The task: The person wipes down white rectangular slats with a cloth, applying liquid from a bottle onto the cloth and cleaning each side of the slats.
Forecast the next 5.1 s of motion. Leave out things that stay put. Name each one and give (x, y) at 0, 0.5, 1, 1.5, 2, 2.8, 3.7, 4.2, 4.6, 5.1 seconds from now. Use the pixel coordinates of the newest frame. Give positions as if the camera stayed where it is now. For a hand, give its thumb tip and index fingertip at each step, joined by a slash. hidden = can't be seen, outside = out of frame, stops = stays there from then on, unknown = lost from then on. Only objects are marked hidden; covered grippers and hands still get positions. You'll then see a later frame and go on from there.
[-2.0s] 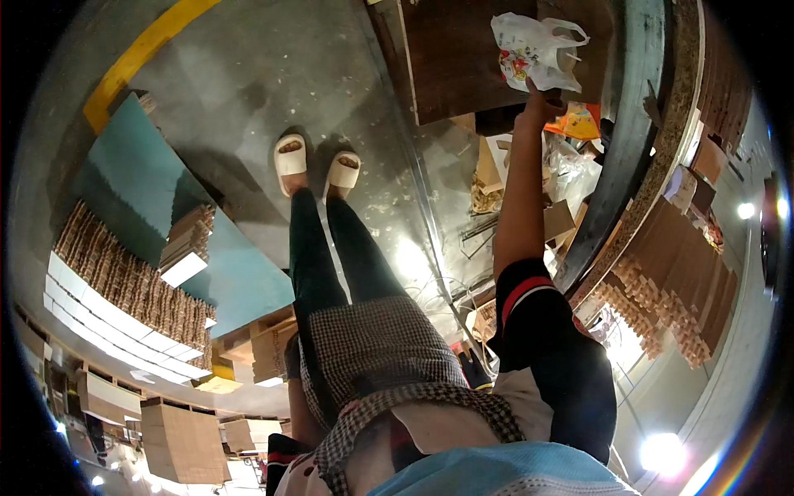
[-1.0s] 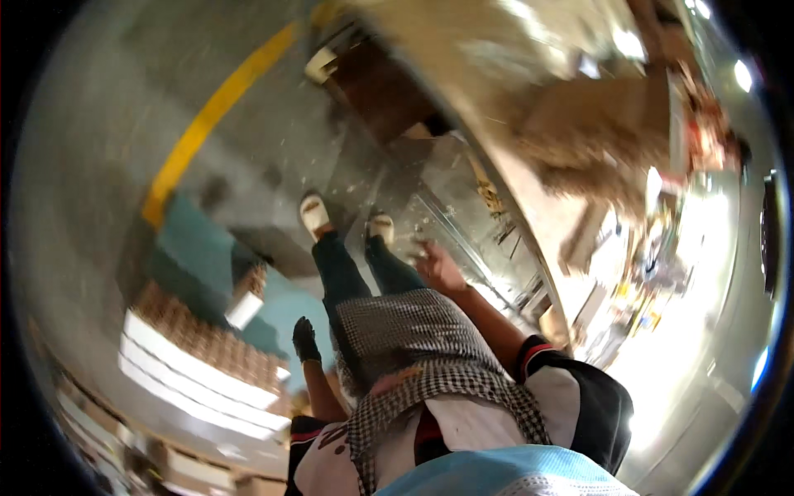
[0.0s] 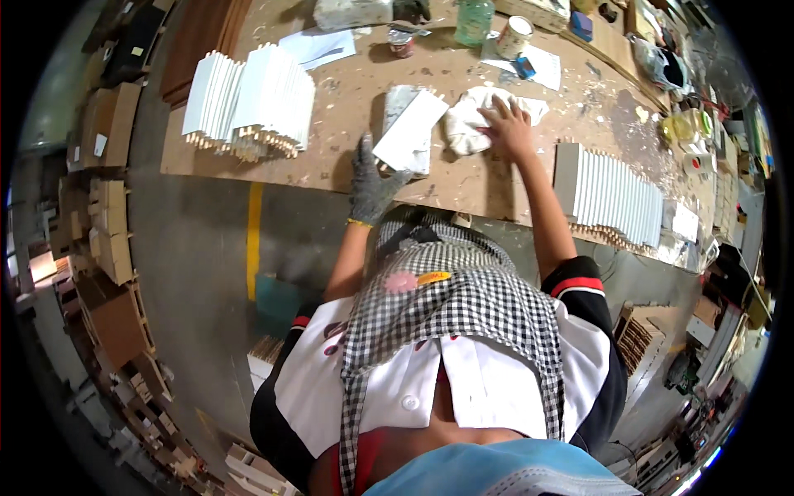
white cloth: (484, 118) (419, 95) (497, 107) (435, 90) (414, 125) (559, 154) (604, 223) (559, 160) (391, 140) (398, 97)
white slats with dowels: (409, 130) (402, 141) (399, 130) (403, 134) (413, 168) (259, 88) hidden hidden hidden hidden
white slats with dowels: hidden hidden hidden hidden hidden hidden (531, 160) (425, 119) (404, 114) (397, 132)
left hand: (407, 174)/(366, 137) (401, 173)/(375, 139) (398, 157)/(384, 130) (394, 159)/(395, 149) (399, 177)/(408, 176) (275, 99)/(232, 93) (535, 179)/(519, 151) (415, 140)/(405, 121) (414, 161)/(377, 138) (411, 160)/(378, 141)
right hand: (488, 124)/(488, 106) (425, 123)/(423, 112) (517, 93)/(505, 89) (425, 88)/(425, 84) (405, 115)/(417, 117) (592, 147)/(576, 140) (627, 227)/(617, 218) (584, 145)/(564, 131) (414, 142)/(412, 127) (415, 113)/(408, 102)

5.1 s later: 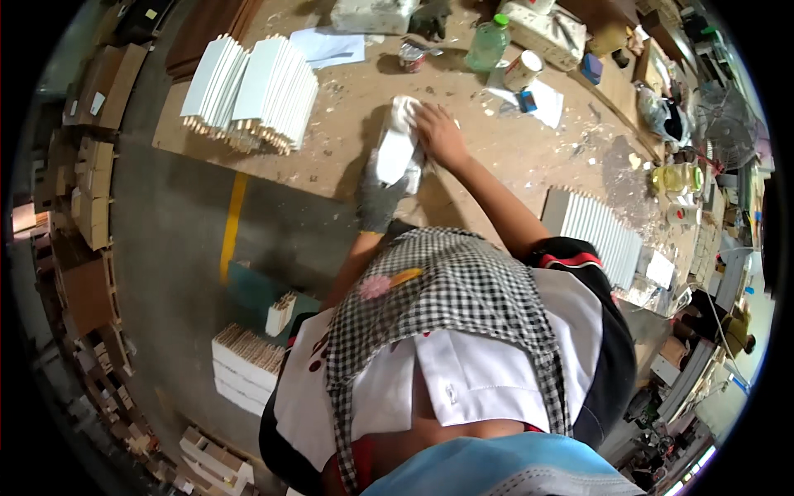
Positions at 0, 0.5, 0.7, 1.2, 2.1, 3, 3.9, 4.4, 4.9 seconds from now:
white cloth: (404, 114) (483, 16) (484, 14) (537, 49) (402, 134) (400, 137) (478, 108) (414, 129) (474, 179)
green plastic bottle: (488, 45) (488, 45) (485, 48) (542, 10) (485, 46) stops
left hand: (405, 179)/(376, 154) (403, 179)/(373, 155) (404, 181)/(374, 156) (404, 178)/(372, 154) (405, 183)/(374, 159) (407, 185)/(373, 159) (389, 178)/(384, 161) (404, 184)/(366, 155) (402, 186)/(357, 154)
right hand: (418, 133)/(413, 120) (484, 28)/(494, 13) (479, 23)/(493, 12) (559, 42)/(544, 36) (414, 143)/(408, 130) (408, 148)/(401, 137) (484, 95)/(482, 92) (419, 137)/(412, 128) (491, 161)/(482, 132)

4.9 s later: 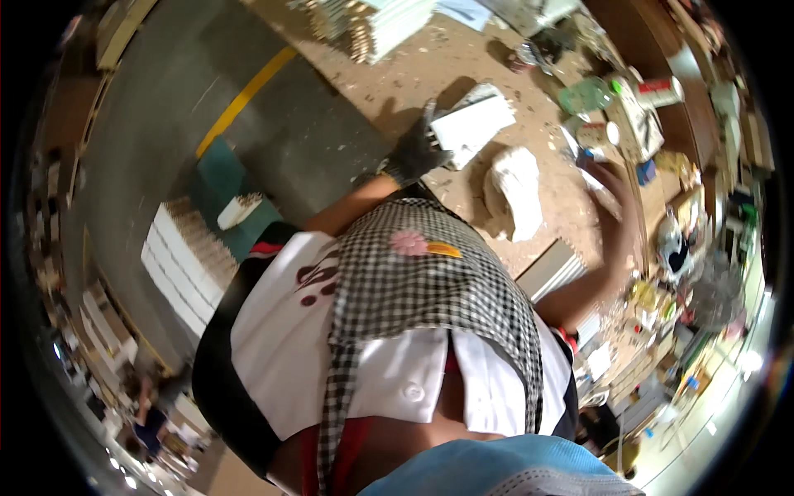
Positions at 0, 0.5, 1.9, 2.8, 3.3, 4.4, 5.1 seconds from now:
white cloth: (512, 192) (512, 192) (512, 192) (512, 192) (512, 192) (501, 140) (458, 129)
small blue block: (584, 156) (584, 156) (584, 156) (544, 121) (541, 106) (594, 176) (594, 176)
left hand: (454, 156)/(436, 101) (456, 155)/(436, 100) (448, 150)/(439, 113) (447, 144)/(446, 110) (455, 144)/(453, 110) (450, 156)/(438, 112) (452, 160)/(435, 110)
right hand: (569, 192)/(576, 166) (611, 383)/(634, 372) (636, 180)/(640, 177) (546, 130)/(552, 115) (535, 113)/(536, 97) (503, 173)/(512, 151) (467, 156)/(463, 131)

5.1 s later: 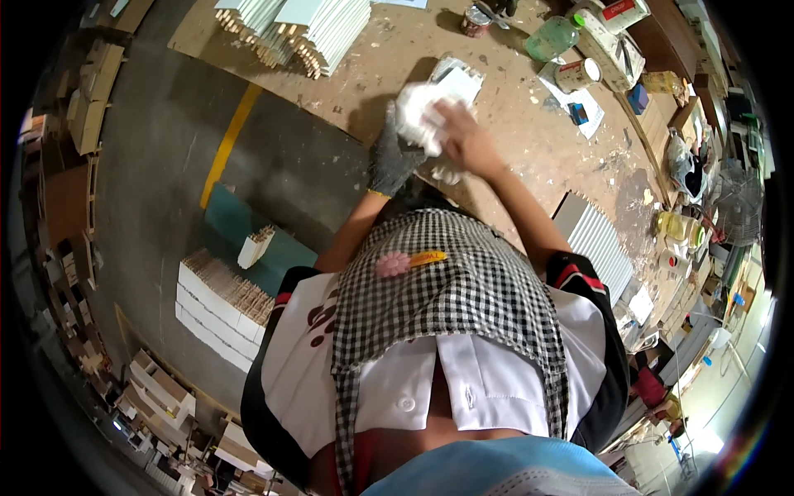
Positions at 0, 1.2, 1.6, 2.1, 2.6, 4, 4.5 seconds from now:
white cloth: (424, 114) (491, 97) (493, 121) (573, 174) (515, 240) (454, 104) (472, 69)
white slats with dowels: (444, 102) (441, 78) (471, 137) outside hidden hidden hidden
white slats with dowels: hidden hidden hidden hidden (555, 213) (448, 100) (435, 102)
left hand: (431, 146)/(397, 103) (439, 108)/(416, 83) (459, 159)/(466, 156) (317, 15)/outside (473, 85)/(468, 49) (435, 132)/(417, 96) (425, 141)/(397, 109)
right hand: (443, 137)/(429, 115) (510, 103)/(509, 93) (525, 102)/(524, 106) (604, 172)/(582, 171) (534, 229)/(545, 231) (456, 123)/(459, 105) (483, 69)/(480, 74)

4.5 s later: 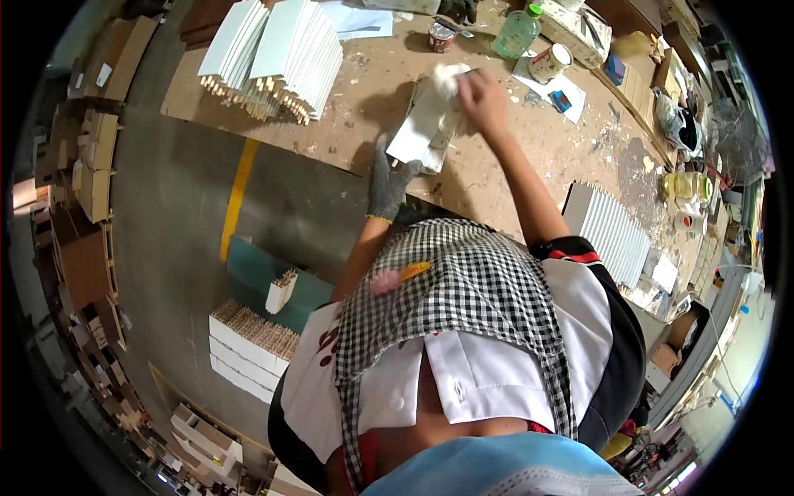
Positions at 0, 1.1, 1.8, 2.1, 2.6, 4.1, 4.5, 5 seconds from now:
white cloth: (447, 84) (502, 89) (474, 98) (432, 112) (493, 154) (556, 235) (508, 140) (462, 85)
white slats with dowels: (419, 124) (428, 126) (424, 130) (410, 138) (265, 60) hidden hidden hidden
white slats with dowels: hidden hidden hidden hidden hidden (472, 119) (413, 115) (416, 120)
left hand: (419, 163)/(387, 137) (401, 158)/(402, 134) (415, 162)/(371, 125) (416, 160)/(376, 128) (297, 80)/(245, 73) (461, 119)/(458, 105) (415, 158)/(382, 125) (416, 156)/(379, 131)
right hand: (458, 81)/(458, 86) (517, 71)/(512, 74) (480, 81)/(484, 81) (439, 137)/(425, 118) (514, 138)/(504, 133) (578, 227)/(564, 210) (536, 131)/(525, 121) (464, 70)/(466, 70)

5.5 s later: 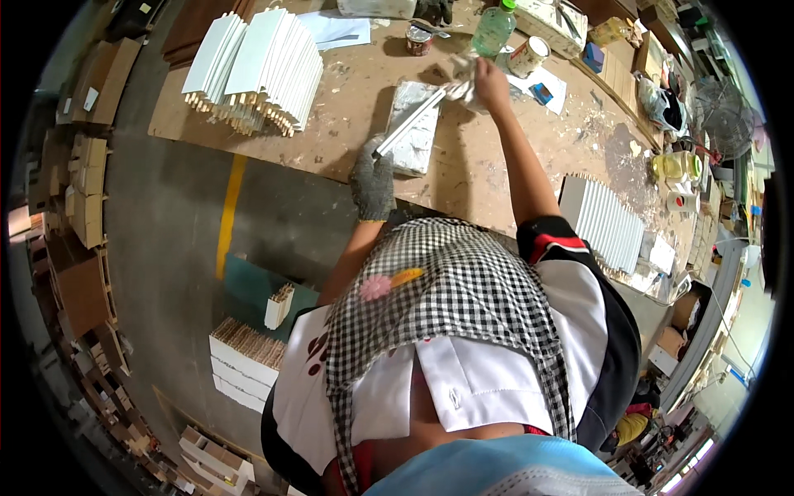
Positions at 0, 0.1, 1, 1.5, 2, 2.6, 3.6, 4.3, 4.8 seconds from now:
white cloth: (464, 82) (478, 79) (408, 125) (486, 117) (544, 93) (505, 175) (534, 236) (514, 218) (561, 210)
white slats with dowels: (411, 120) (410, 122) (403, 142) (429, 169) (350, 104) (211, 52) hidden hidden hidden
white slats with dowels: hidden hidden hidden hidden hidden hidden (568, 197) (509, 160) (515, 152)
left hand: (389, 156)/(377, 139) (383, 160)/(380, 142) (408, 166)/(372, 134) (428, 198)/(423, 172) (341, 164)/(319, 111) (217, 71)/(181, 59) (453, 132)/(466, 105) (424, 168)/(431, 141) (431, 189)/(430, 165)
right hand: (478, 59)/(478, 63) (503, 60)/(497, 62) (412, 147)/(403, 133) (431, 128)/(441, 134) (584, 82)/(560, 76) (528, 143)/(526, 164) (554, 222)/(568, 231) (536, 197)/(546, 200) (500, 179)/(521, 153)

